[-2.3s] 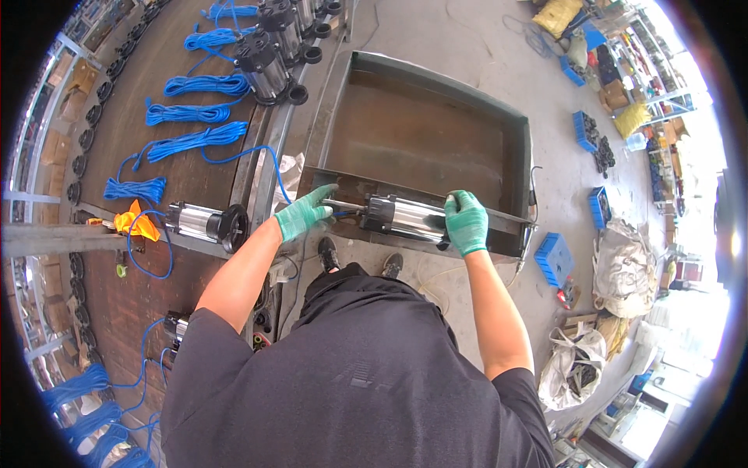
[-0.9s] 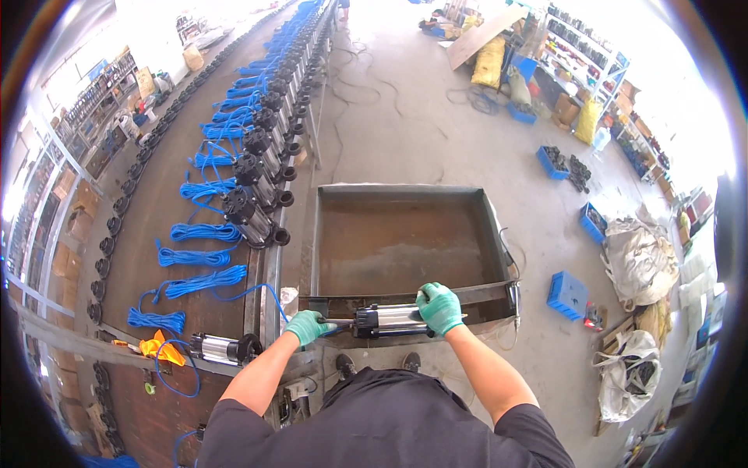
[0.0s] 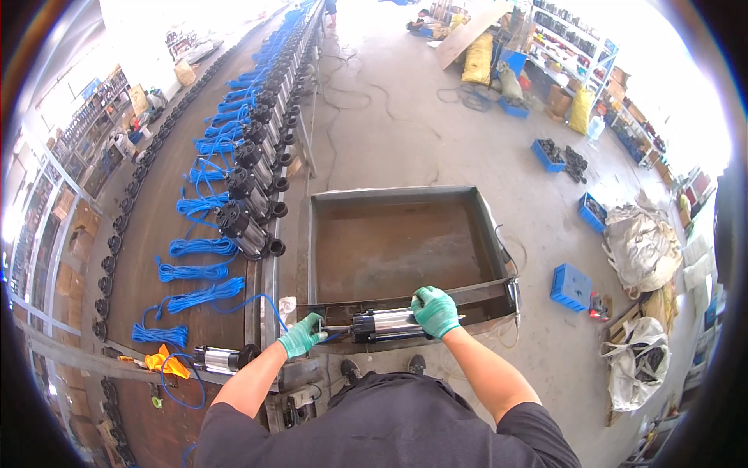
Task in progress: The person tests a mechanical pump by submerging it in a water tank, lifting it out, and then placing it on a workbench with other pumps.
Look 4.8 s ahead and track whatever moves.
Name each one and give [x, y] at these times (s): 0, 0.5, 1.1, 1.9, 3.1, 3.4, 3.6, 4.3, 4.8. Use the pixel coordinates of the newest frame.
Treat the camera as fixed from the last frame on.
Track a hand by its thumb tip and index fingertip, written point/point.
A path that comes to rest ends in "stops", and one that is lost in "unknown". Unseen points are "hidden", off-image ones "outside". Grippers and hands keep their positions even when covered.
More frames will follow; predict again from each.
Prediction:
left hand: [327, 335]/[323, 321] [326, 333]/[316, 328] [326, 333]/[326, 329] [297, 348]/[291, 335] [294, 315]/[305, 326] [301, 316]/[309, 328] [304, 316]/[310, 327] [305, 318]/[312, 330] [290, 324]/[298, 327]
right hand: [417, 297]/[419, 297] [417, 295]/[419, 295] [418, 298]/[421, 298] [513, 308]/[519, 310] [415, 307]/[417, 301] [418, 305]/[419, 301] [419, 306]/[418, 302] [415, 310]/[417, 302] [412, 315]/[409, 304]

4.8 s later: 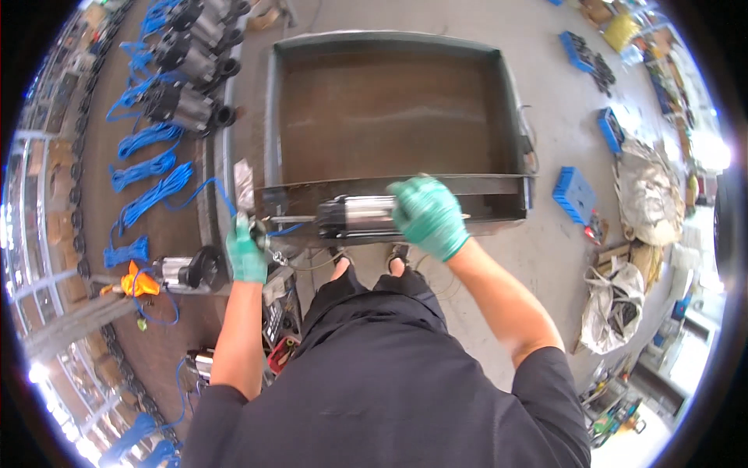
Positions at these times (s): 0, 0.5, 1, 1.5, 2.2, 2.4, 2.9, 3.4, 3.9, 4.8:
steel and black submersible pump: [366, 215] [366, 215] [366, 215] [376, 213] [418, 133] [403, 134] [379, 139] stops
metal ratchet wrench: [528, 197] [515, 224] [528, 198] stops
left hand: [244, 213]/[256, 215] [383, 211]/[388, 205] [281, 262]/[270, 252] [245, 239]/[247, 222] [304, 167]/[292, 174] [311, 155]/[302, 165] [302, 152]/[297, 167] [296, 155]/[290, 169] [290, 155]/[283, 166] [288, 156]/[280, 166]
right hand: [400, 206]/[398, 190] [510, 260]/[514, 251] [523, 223]/[528, 216] [417, 206]/[415, 195] [447, 121]/[450, 114] [431, 120]/[434, 113] [405, 128]/[406, 114] [489, 148]/[488, 141] [489, 143]/[494, 153] [488, 146]/[491, 154]

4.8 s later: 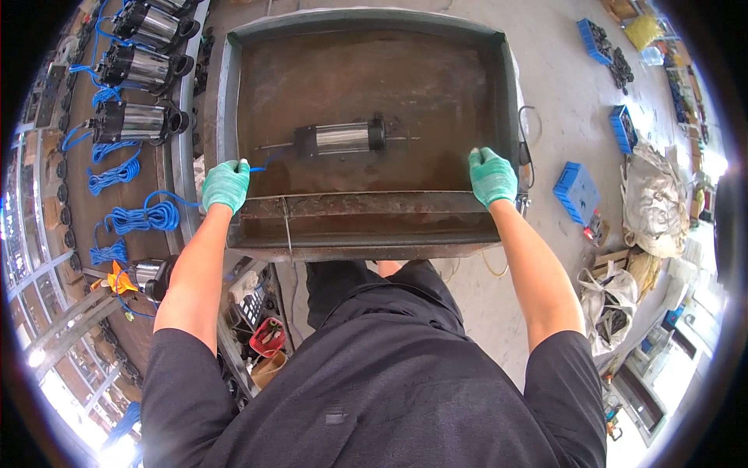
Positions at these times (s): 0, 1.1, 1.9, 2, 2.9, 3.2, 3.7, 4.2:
steel and black submersible pump: [340, 138] [340, 138] [340, 138] [340, 138] [368, 138] [358, 142] [352, 148] [349, 147]
left hand: [244, 160]/[239, 169] [243, 160]/[239, 169] [240, 159]/[234, 169] [240, 159]/[234, 167] [361, 128]/[356, 128] [344, 136]/[334, 133] [339, 142]/[329, 138] [334, 137]/[325, 136]

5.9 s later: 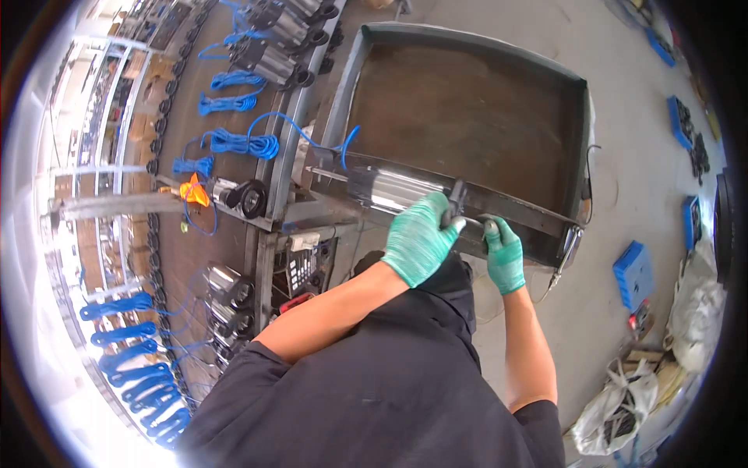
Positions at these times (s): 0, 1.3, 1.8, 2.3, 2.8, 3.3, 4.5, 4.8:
coiled blue power cable: [243, 144] [244, 140] [215, 151] [238, 186] hidden hidden hidden hidden
left hand: [460, 220]/[441, 218] [321, 361]/[323, 361] [405, 387]/[409, 386] [376, 374]/[379, 371] [410, 385]/[416, 380] [352, 432]/[358, 429] [195, 466]/[201, 465] outside
right hand: [488, 221]/[481, 218] [260, 141]/[250, 123] [238, 148]/[225, 139] [247, 163]/[232, 172] [209, 231]/[197, 234] [223, 374]/[220, 375] [270, 418]/[265, 408] [352, 400]/[348, 392]

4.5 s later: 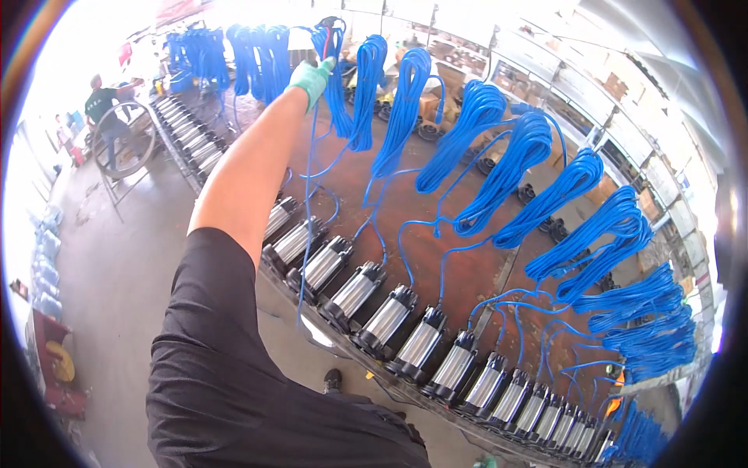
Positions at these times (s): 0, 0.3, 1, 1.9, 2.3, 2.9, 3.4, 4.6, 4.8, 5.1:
black test socket with wire: [330, 30] [336, 18] [466, 448] outside [580, 463] outside outside [593, 465] [595, 456] [596, 442]
left hand: [333, 59]/[317, 72] [329, 3]/[340, 10] [465, 457]/[461, 444] outside outside/[573, 463] outside/[589, 466] outside/[593, 464] outside/[590, 465] [595, 466]/[595, 459] [595, 448]/[599, 437]
right hand: [475, 464]/[486, 454] outside outside outside outside [596, 467]/outside [610, 459]/[605, 461] [606, 464]/[601, 464] [603, 460]/[597, 460] outside

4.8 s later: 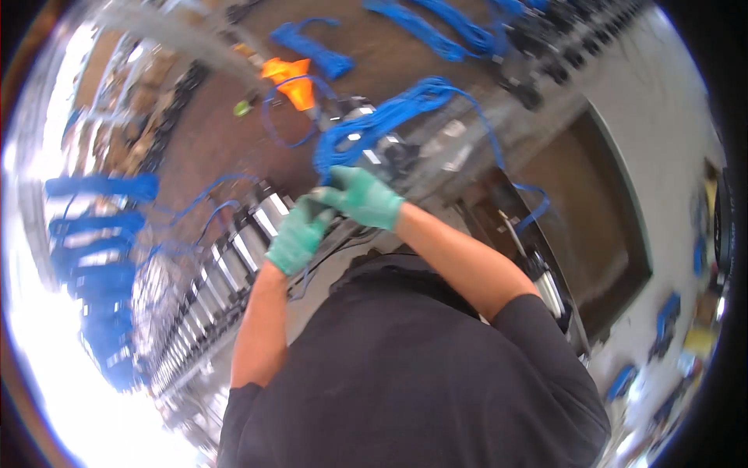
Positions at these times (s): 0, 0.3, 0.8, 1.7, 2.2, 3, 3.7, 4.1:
steel and black submersible pump: [547, 288] [547, 288] [543, 287] [545, 280] [548, 276] [551, 270] [563, 258] [562, 255]
coiled blue power cable: [381, 123] [375, 118] [383, 114] [386, 119] [388, 114] [396, 114] stops
black test socket with wire: [303, 210] [280, 198] [297, 203] [307, 199] [312, 192] [321, 188] stops
left hand: [329, 212]/[323, 197] [291, 201]/[282, 181] [305, 207]/[301, 179] [314, 203]/[308, 182] [319, 197]/[314, 177] [326, 195]/[321, 178] stops
right hand: [316, 196]/[327, 195] [392, 204]/[397, 196] [562, 308]/[572, 300] [573, 298]/[573, 299] [578, 292]/[578, 294] [584, 289]/[583, 291] [579, 285]/[588, 279] [581, 281]/[591, 276]

